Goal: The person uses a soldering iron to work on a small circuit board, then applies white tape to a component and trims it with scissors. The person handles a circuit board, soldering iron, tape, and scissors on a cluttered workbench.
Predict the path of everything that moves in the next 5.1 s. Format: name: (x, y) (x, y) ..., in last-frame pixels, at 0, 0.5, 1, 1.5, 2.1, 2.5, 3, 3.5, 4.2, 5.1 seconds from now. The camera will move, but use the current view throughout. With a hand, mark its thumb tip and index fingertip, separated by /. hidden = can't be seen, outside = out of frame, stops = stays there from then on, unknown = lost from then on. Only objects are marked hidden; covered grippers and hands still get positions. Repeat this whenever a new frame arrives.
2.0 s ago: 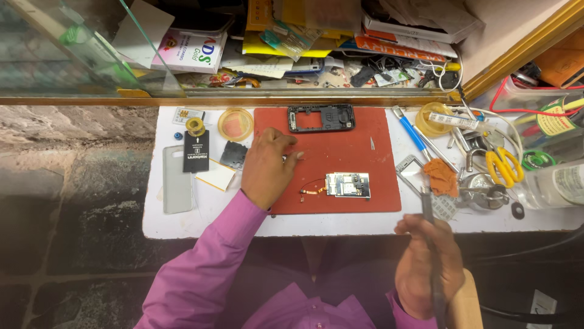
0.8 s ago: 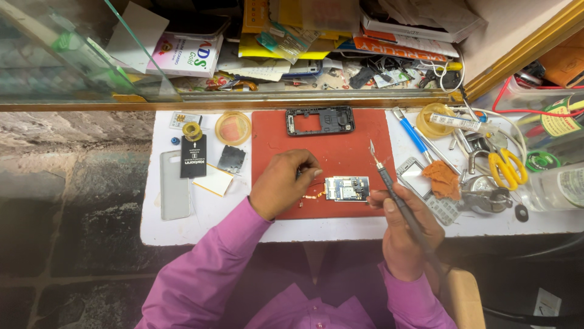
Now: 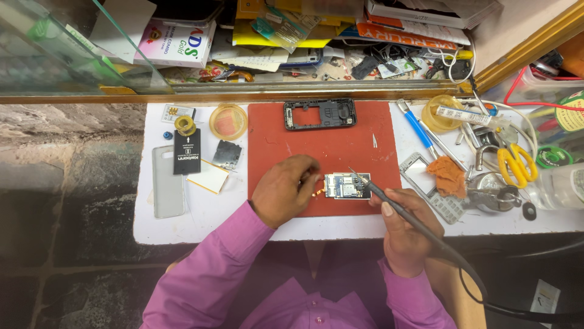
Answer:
grey soldering iron: (392, 204) (388, 196) (368, 194) (366, 193) (389, 199) (377, 201) (377, 199) (376, 195) stops
thin wire strand: (321, 175) (327, 175) (329, 185) (331, 185) (321, 177) (320, 179) (321, 180) (321, 180) hidden hidden
left hand: (316, 175)/(315, 171) (322, 179)/(321, 175) (325, 189)/(322, 187) (326, 191)/(328, 185) (313, 179)/(312, 178) stops
right hand: (384, 204)/(390, 191) (383, 197)/(380, 180) (339, 192)/(350, 179) (340, 190)/(350, 177) (374, 196)/(377, 184) (362, 196)/(365, 186) (360, 195)/(362, 187) (361, 191)/(361, 184) stops

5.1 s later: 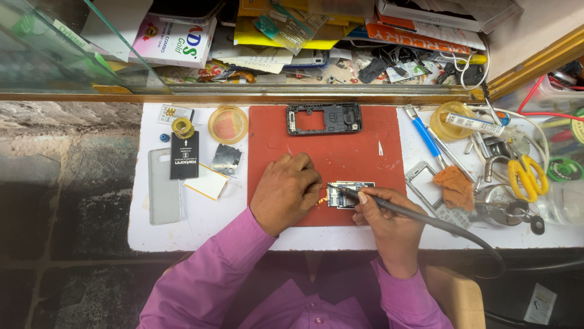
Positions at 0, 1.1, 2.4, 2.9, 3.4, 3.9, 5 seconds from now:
grey soldering iron: (381, 203) (397, 203) (381, 199) stops
right hand: (364, 197)/(364, 190) (384, 195)/(385, 190) (363, 197)/(365, 189) (359, 198)/(360, 189) stops

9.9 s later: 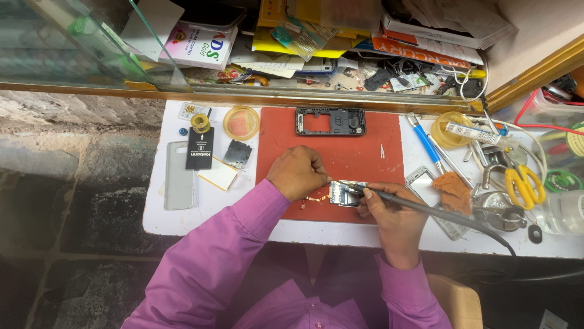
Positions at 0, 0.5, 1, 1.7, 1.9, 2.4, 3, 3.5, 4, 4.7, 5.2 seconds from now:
grey soldering iron: (388, 196) (389, 197) (375, 202) (376, 198) (377, 199) (375, 198) (376, 197) (389, 206) (386, 214) (383, 209) (383, 209)
left hand: (328, 180)/(317, 179) (332, 182)/(316, 178) (320, 182)/(318, 170) (323, 178)/(324, 177) (315, 175)/(320, 169) (322, 178)/(321, 182) (332, 175)/(332, 182) (331, 176)/(331, 179) stops
right hand: (368, 192)/(370, 186) (371, 193)/(373, 186) (354, 193)/(353, 177) (344, 206)/(358, 187) (346, 203)/(360, 184) (344, 205)/(358, 187) (346, 200)/(362, 188) (374, 203)/(379, 186) (371, 204)/(374, 194) (367, 200)/(369, 191) (366, 199)/(367, 191)

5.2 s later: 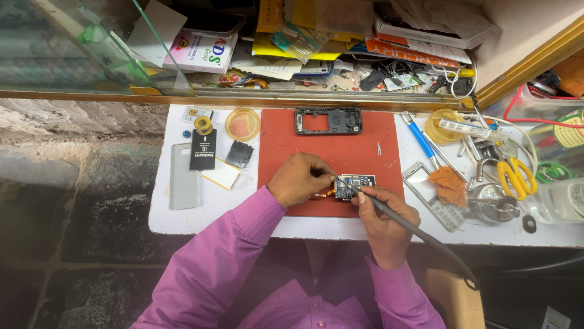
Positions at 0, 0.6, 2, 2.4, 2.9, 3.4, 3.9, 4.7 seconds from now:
grey soldering iron: (380, 205) (380, 205) (392, 200) (388, 195) (388, 196) (387, 196) (382, 196) (378, 198)
left hand: (329, 177)/(329, 176) (330, 177)/(330, 176) (333, 177)/(332, 178) (338, 175)/(331, 180) (334, 170)/(330, 175) (331, 177)/(329, 178) (322, 178)/(322, 174) (319, 183)/(326, 180)
right hand: (363, 196)/(364, 188) (363, 197)/(364, 189) (373, 186)/(377, 169) (360, 192)/(374, 171) (361, 192)/(375, 171) (358, 192)/(372, 168) (362, 188)/(368, 171) (355, 191)/(363, 172)

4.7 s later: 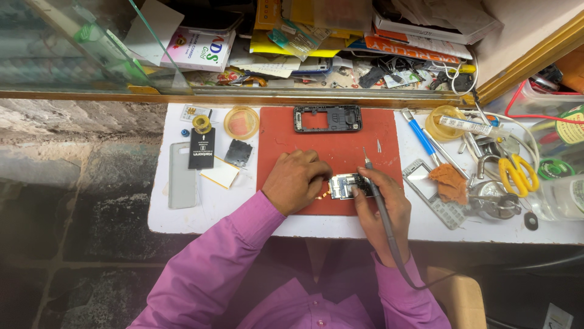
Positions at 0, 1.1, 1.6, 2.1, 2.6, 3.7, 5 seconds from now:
left hand: (319, 181)/(326, 178) (322, 180)/(320, 179) (321, 180)/(320, 180) (322, 181)/(320, 182) (321, 180)/(319, 181) (321, 176)/(318, 174) (329, 188)/(326, 187)
right hand: (355, 189)/(362, 170) (356, 193)/(356, 186) (354, 188)/(355, 182) (353, 186)/(353, 181) (352, 186)/(352, 181) (367, 186)/(360, 174) (343, 193)/(355, 177)

